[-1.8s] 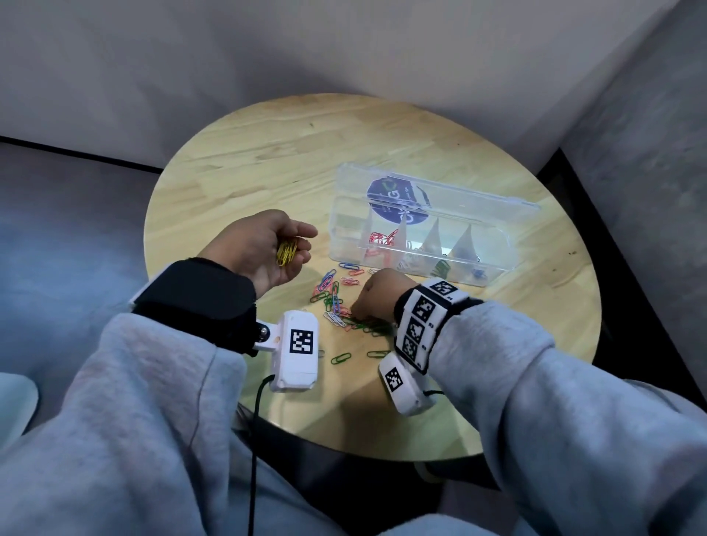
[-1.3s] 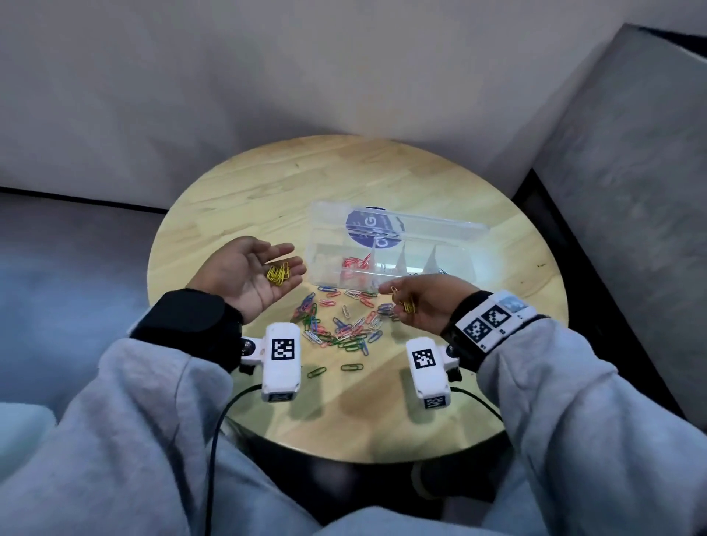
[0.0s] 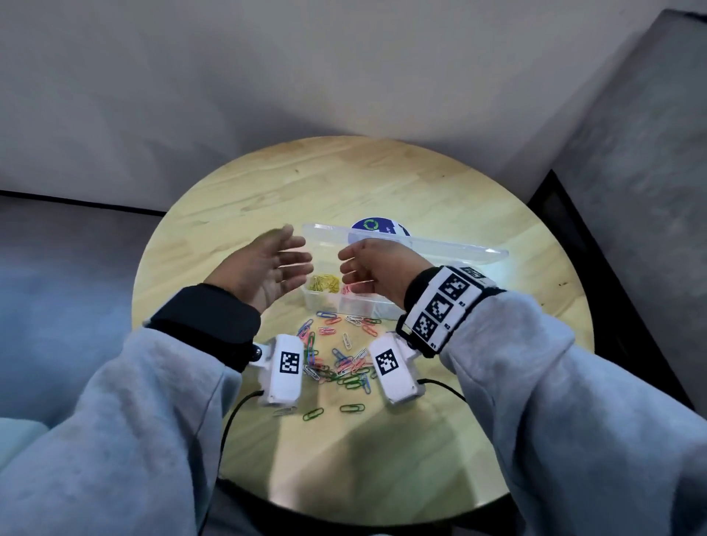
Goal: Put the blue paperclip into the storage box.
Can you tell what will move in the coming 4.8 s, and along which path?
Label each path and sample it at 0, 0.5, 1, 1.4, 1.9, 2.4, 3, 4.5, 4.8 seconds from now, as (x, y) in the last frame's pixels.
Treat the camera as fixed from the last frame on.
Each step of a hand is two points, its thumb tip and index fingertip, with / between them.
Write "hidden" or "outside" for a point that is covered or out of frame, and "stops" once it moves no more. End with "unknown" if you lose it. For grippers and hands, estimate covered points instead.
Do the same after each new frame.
bunch of blue paperclips: hidden hidden hidden (307, 338) (276, 341) hidden hidden (278, 359) hidden
left hand: (292, 230)/(308, 247) (294, 333)/(291, 334) (316, 367)/(301, 358) (305, 352)/(295, 350) (287, 329)/(286, 325) (302, 354)/(295, 344) (298, 345)/(299, 345) (300, 353)/(304, 355) (282, 347)/(281, 353)
right hand: (351, 258)/(341, 260) (335, 347)/(323, 320) (348, 338)/(339, 342) (351, 357)/(356, 361) (358, 346)/(351, 344) (346, 349)/(356, 354) (331, 361)/(344, 360) (376, 368)/(375, 370) (369, 373)/(389, 392)

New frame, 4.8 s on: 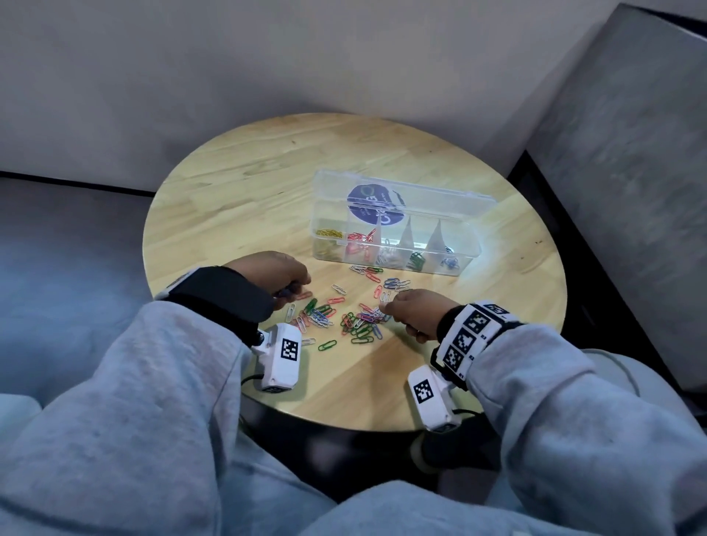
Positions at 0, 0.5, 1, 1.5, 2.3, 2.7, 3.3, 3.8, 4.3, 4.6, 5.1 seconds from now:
bunch of blue paperclips: hidden hidden hidden hidden (324, 279) (342, 276) hidden hidden hidden hidden hidden
left hand: (299, 281)/(300, 284) (309, 323)/(324, 312) (321, 319)/(322, 313) (312, 316)/(321, 312) (333, 275)/(336, 267) (350, 259)/(353, 268) (356, 300)/(361, 289) (348, 294)/(368, 302) (354, 322)/(359, 311) (350, 314)/(351, 310) (346, 317)/(347, 310)
right hand: (378, 306)/(397, 319) (381, 332)/(389, 327) (383, 337)/(385, 332) (402, 314)/(410, 304) (407, 297)/(416, 299) (416, 266)/(419, 288) (400, 314)/(397, 303) (382, 327)/(386, 319) (395, 331)/(394, 323) (401, 327)/(401, 328) (407, 302)/(412, 301)

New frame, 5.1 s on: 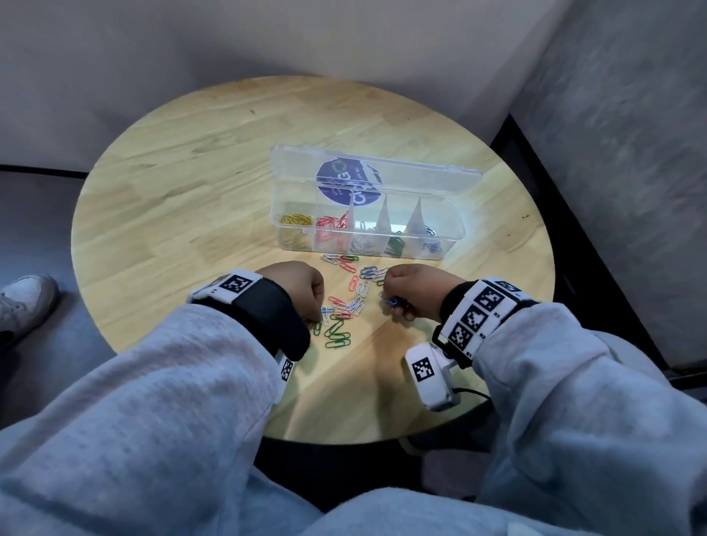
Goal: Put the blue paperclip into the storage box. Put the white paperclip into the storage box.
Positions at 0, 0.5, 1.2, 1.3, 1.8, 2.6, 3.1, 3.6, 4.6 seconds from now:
bunch of blue paperclips: hidden hidden (291, 259) (292, 259) (295, 260) (297, 260) (299, 261) (353, 245) (434, 233)
small bunch of blue paperclips: (397, 302) (402, 290) hidden hidden hidden hidden hidden (476, 263) hidden
left hand: (317, 316)/(318, 309) (319, 273)/(314, 274) (301, 249)/(327, 242) (299, 249)/(323, 248) (318, 240)/(322, 244) (317, 238)/(323, 243) (316, 229)/(329, 240) (382, 199)/(398, 218) (439, 171)/(445, 186)
right hand: (386, 295)/(390, 295) (395, 284)/(380, 281) (368, 274)/(369, 270) (369, 279)/(375, 277) (376, 301)/(379, 299) (374, 284)/(377, 287) (389, 304)/(396, 301) (467, 248)/(467, 243) (462, 197)/(452, 195)

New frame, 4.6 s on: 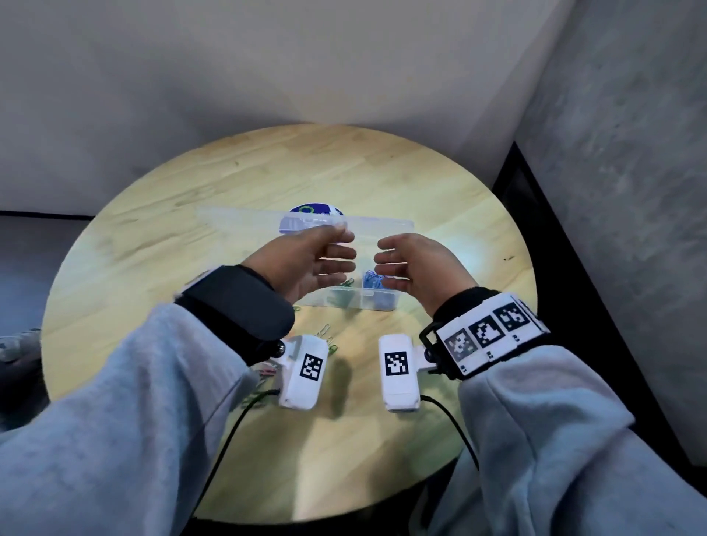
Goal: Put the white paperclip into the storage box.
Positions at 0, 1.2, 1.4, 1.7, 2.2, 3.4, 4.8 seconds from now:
left hand: (348, 224)/(360, 239) (288, 374)/(280, 367) (285, 372)/(279, 370) (284, 366)/(277, 367) (285, 370)/(280, 367) (237, 322)/(238, 336) (248, 366)/(238, 358)
right hand: (390, 248)/(378, 246) (331, 352)/(335, 345) (334, 354)/(337, 350) (343, 344)/(329, 339) (313, 343)/(313, 341) (301, 371)/(299, 354) (320, 334)/(306, 347)

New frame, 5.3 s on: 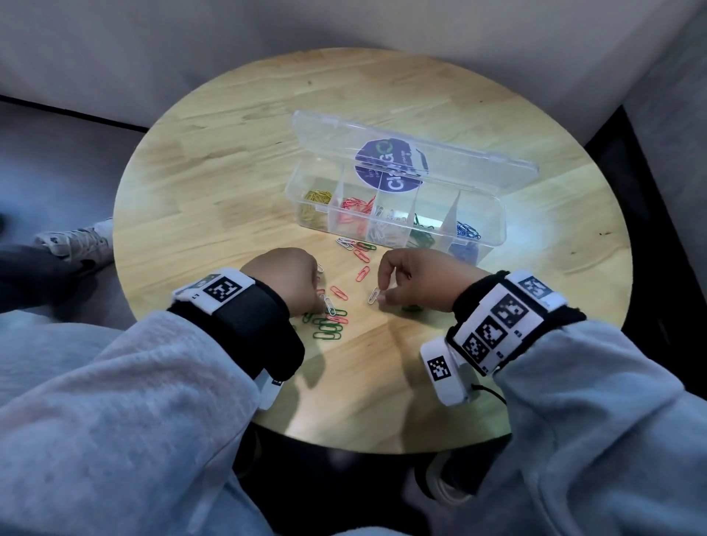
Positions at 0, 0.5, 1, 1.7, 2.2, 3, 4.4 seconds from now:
bunch of white paperclips: hidden hidden (337, 283) (242, 218) hidden hidden (230, 243)
small bunch of white paperclips: hidden hidden hidden (386, 286) hidden hidden (349, 268)
left hand: (327, 303)/(312, 292) (339, 302)/(318, 297) (343, 284)/(333, 284) (240, 209)/(237, 200) (227, 213)/(226, 214) (253, 266)/(227, 274) (247, 231)/(240, 232)
right hand: (376, 298)/(383, 289) (386, 305)/(382, 301) (391, 314)/(393, 313) (381, 275)/(365, 270) (328, 274)/(332, 279) (343, 255)/(343, 250) (343, 254)/(332, 255)

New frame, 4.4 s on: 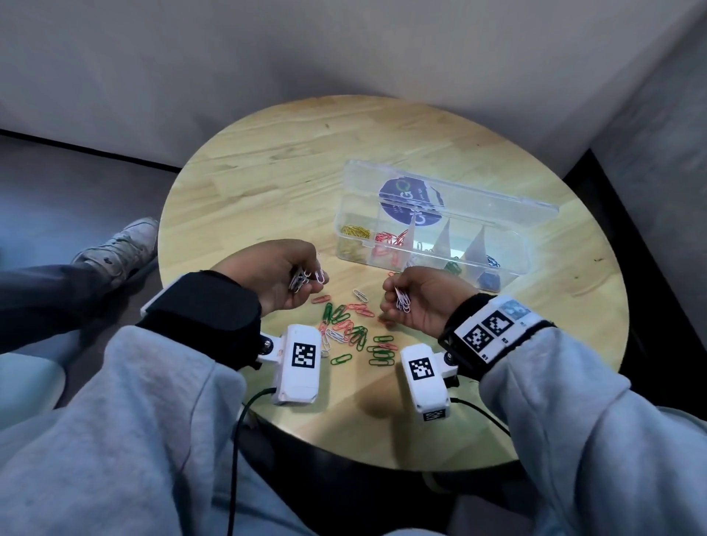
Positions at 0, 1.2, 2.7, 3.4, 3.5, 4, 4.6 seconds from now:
bunch of white paperclips: (302, 280) (305, 272) hidden hidden hidden (321, 296) (306, 270)
small bunch of white paperclips: (401, 298) (396, 303) hidden hidden hidden (401, 296) (398, 317)
left hand: (313, 268)/(314, 269) (314, 249)/(305, 248) (314, 339)/(324, 332) (325, 334)/(326, 331) (324, 334)/(324, 334) (340, 291)/(335, 286) (312, 260)/(305, 252)
right hand: (392, 285)/(387, 287) (379, 297)/(382, 300) (341, 344)/(340, 325) (352, 340)/(357, 336) (355, 341)/(361, 337) (395, 295)/(397, 296) (360, 304)/(373, 316)

